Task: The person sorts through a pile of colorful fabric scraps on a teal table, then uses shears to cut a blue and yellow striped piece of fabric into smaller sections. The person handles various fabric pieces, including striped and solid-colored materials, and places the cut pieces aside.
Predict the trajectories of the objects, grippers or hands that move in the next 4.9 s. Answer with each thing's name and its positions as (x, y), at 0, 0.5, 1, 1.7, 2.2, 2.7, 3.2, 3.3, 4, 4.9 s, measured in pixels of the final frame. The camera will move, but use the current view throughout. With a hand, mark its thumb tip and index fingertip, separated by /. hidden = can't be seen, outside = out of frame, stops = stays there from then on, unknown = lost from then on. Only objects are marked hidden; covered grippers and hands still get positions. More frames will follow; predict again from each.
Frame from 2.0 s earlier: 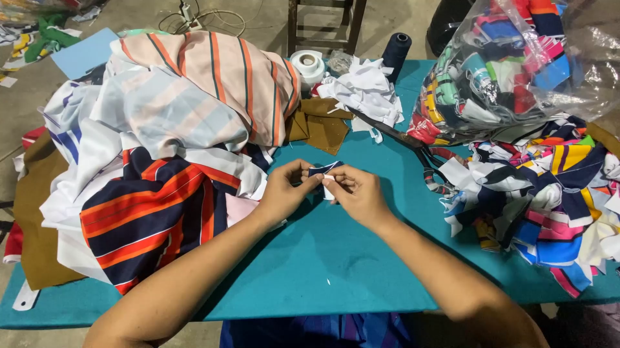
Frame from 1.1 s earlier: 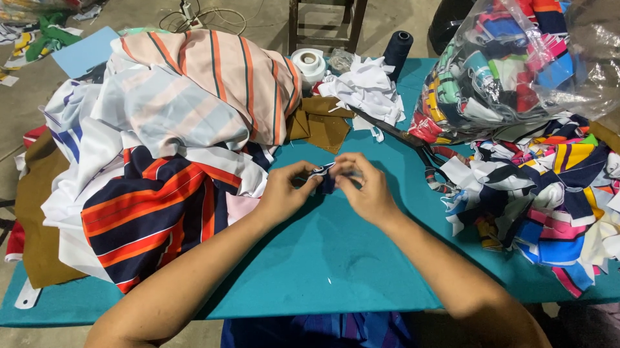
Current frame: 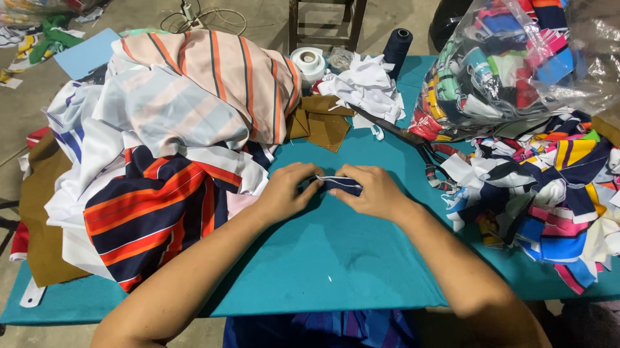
small navy fabric strip with white edges: (339, 184) (335, 177) (330, 172) (332, 165) (333, 163) (337, 167) (326, 177) (324, 179) (321, 175) (332, 187)
left hand: (319, 182)/(324, 176) (313, 174)/(317, 171) (304, 169)/(310, 163) (304, 166)/(309, 159) (302, 162)/(308, 156) (310, 174)/(312, 168) (321, 180)/(320, 179) (321, 182)/(321, 181) (321, 181)/(320, 177) (323, 189)/(326, 182)
right hand: (333, 191)/(337, 186) (343, 180)/(343, 176) (348, 173)/(346, 169) (360, 160)/(357, 158) (357, 163)/(356, 156) (365, 161)/(361, 155) (334, 185)/(338, 179) (328, 187)/(328, 183) (332, 181)/(329, 176) (333, 188)/(334, 183)

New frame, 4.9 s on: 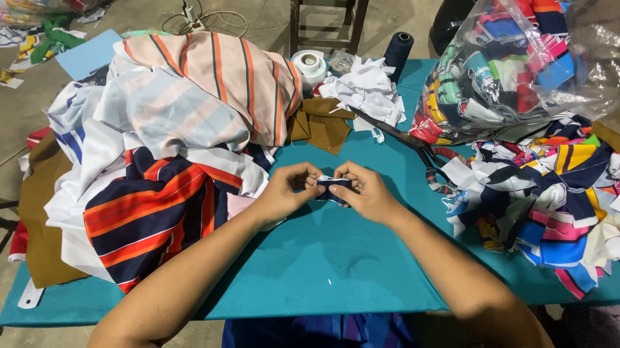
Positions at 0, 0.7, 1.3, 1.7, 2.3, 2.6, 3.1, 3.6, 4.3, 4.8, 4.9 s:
left hand: (323, 190)/(327, 183) (320, 187)/(324, 181) (317, 182)/(320, 180) (316, 181)/(322, 178) (322, 194)/(328, 178) (329, 196)/(335, 179) (331, 196)/(335, 197) (326, 186)/(330, 179) (317, 181)/(326, 176) stops
right hand: (333, 189)/(334, 184) (341, 185)/(339, 179) (339, 190)/(337, 185) (339, 185)/(333, 181) (344, 179)/(335, 177) (343, 184)/(334, 179) (338, 184)/(334, 175) (333, 184)/(334, 179) (337, 185)/(325, 181) (330, 187)/(329, 178) (331, 186)/(331, 178)

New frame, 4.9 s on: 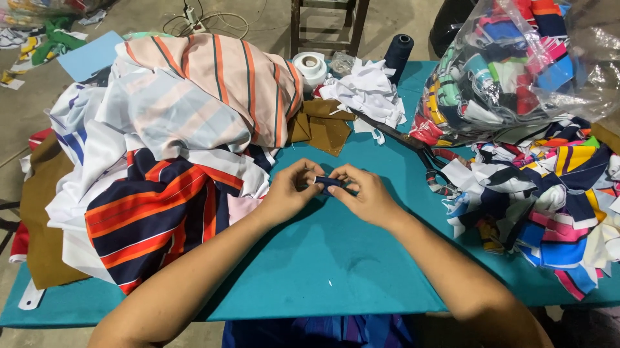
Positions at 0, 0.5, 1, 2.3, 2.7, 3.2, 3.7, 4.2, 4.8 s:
small navy fabric strip with white edges: (327, 183) (328, 181) (338, 186) (359, 171) (357, 161) (353, 164) hidden hidden hidden
left hand: (322, 187)/(324, 174) (320, 183)/(323, 178) (324, 190)/(328, 181) (358, 166)/(360, 171) (348, 161)/(355, 156) (343, 151)/(350, 139) (355, 162)/(358, 157) (375, 189)/(367, 189) (365, 179)/(357, 191)
right hand: (330, 187)/(330, 179) (329, 188)/(331, 179) (343, 185)/(342, 186) (372, 169)/(366, 159) (353, 167)/(352, 155) (356, 168)/(362, 164) (602, 86)/(610, 71) (389, 172)/(399, 127) (396, 199)/(385, 154)

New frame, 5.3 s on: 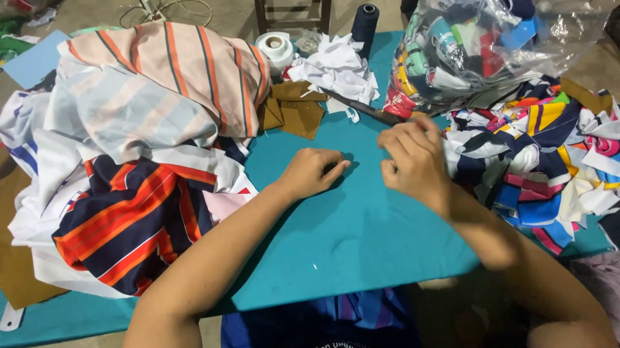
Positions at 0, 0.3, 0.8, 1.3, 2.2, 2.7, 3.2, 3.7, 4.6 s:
large black shears: (386, 117) (379, 114) (362, 111) (313, 139) (328, 131) (348, 109) (336, 120) (329, 118) (313, 87)
left hand: (346, 160)/(338, 171) (347, 160)/(340, 169) (350, 161)/(344, 165) (311, 118)/(332, 131) (335, 137)/(337, 134) (318, 149)/(336, 152) (326, 151)/(330, 137) (325, 148)/(326, 129) (349, 248)/(350, 230)
right hand: (397, 156)/(381, 147) (379, 125)/(384, 104) (366, 123)/(370, 107) (350, 153)/(345, 120) (360, 169)/(340, 122) (340, 147)/(356, 115) (342, 159)/(343, 129) (354, 162)/(349, 125) (300, 124)/(316, 108)

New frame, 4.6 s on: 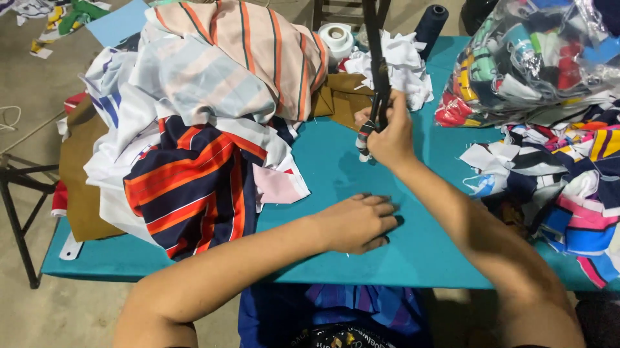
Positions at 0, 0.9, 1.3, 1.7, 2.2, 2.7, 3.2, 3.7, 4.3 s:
large black shears: (380, 79) (379, 106) (385, 118) (373, 119) stops
navy and orange striped fabric: (194, 186) (194, 186) (194, 186) (198, 198) (200, 200) (297, 151) (292, 192) (325, 150) (321, 172)
left hand: (386, 242)/(389, 226) (240, 88)/(222, 84) (195, 184)/(176, 166) (217, 214)/(207, 192) (220, 215)/(206, 203) (242, 223)/(230, 190) (276, 203)/(284, 200) (200, 162)/(212, 181) (193, 130)/(187, 117)
right hand: (356, 115)/(376, 100) (395, 139)/(389, 109) (399, 157)/(414, 130) (317, 127)/(286, 96) (232, 230)/(202, 159) (322, 141)/(319, 125) (313, 206)/(291, 167) (419, 107)/(426, 109) (344, 182)/(329, 162)

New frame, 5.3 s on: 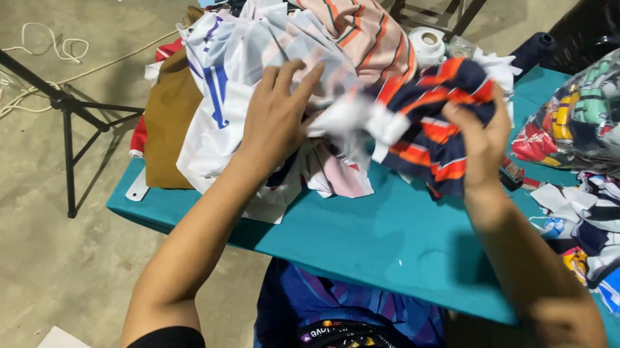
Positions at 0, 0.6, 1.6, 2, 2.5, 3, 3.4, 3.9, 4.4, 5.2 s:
navy and orange striped fabric: (431, 124) (467, 126) (323, 113) (331, 119) (330, 120) (339, 68) (292, 73) (297, 85) stops
white fabric with blue stripes: (215, 102) (215, 102) (215, 102) (215, 102) (215, 102) (258, 152) (250, 175) (253, 170) stops
peach fabric with orange stripes: (368, 43) (368, 43) (368, 41) (372, 45) (332, 36) stops
large olive brown fabric: (168, 121) (168, 121) (168, 121) (168, 121) (168, 121) (192, 129) (203, 133) stops
red and white fabric: (165, 54) (165, 54) (165, 54) (165, 54) (165, 54) (165, 54) (165, 54) (163, 70) (157, 78) (171, 90)
left hand: (297, 107)/(318, 65) (346, 195)/(351, 184) (312, 29)/(322, 20) (342, 25)/(330, 36) (250, 65)/(225, 42) (267, 133)/(260, 116) (274, 138)/(266, 120) (147, 80)/(133, 68) (117, 75)/(141, 89) (198, 134)/(192, 109)
right hand: (449, 105)/(462, 83) (471, 106)/(487, 91) (325, 142)/(353, 85) (333, 142)/(366, 92) (336, 133)/(357, 105) (349, 66)/(376, 30) (241, 108)/(241, 56) (262, 116)/(260, 59) (260, 113)/(263, 60) (259, 119)/(258, 63)

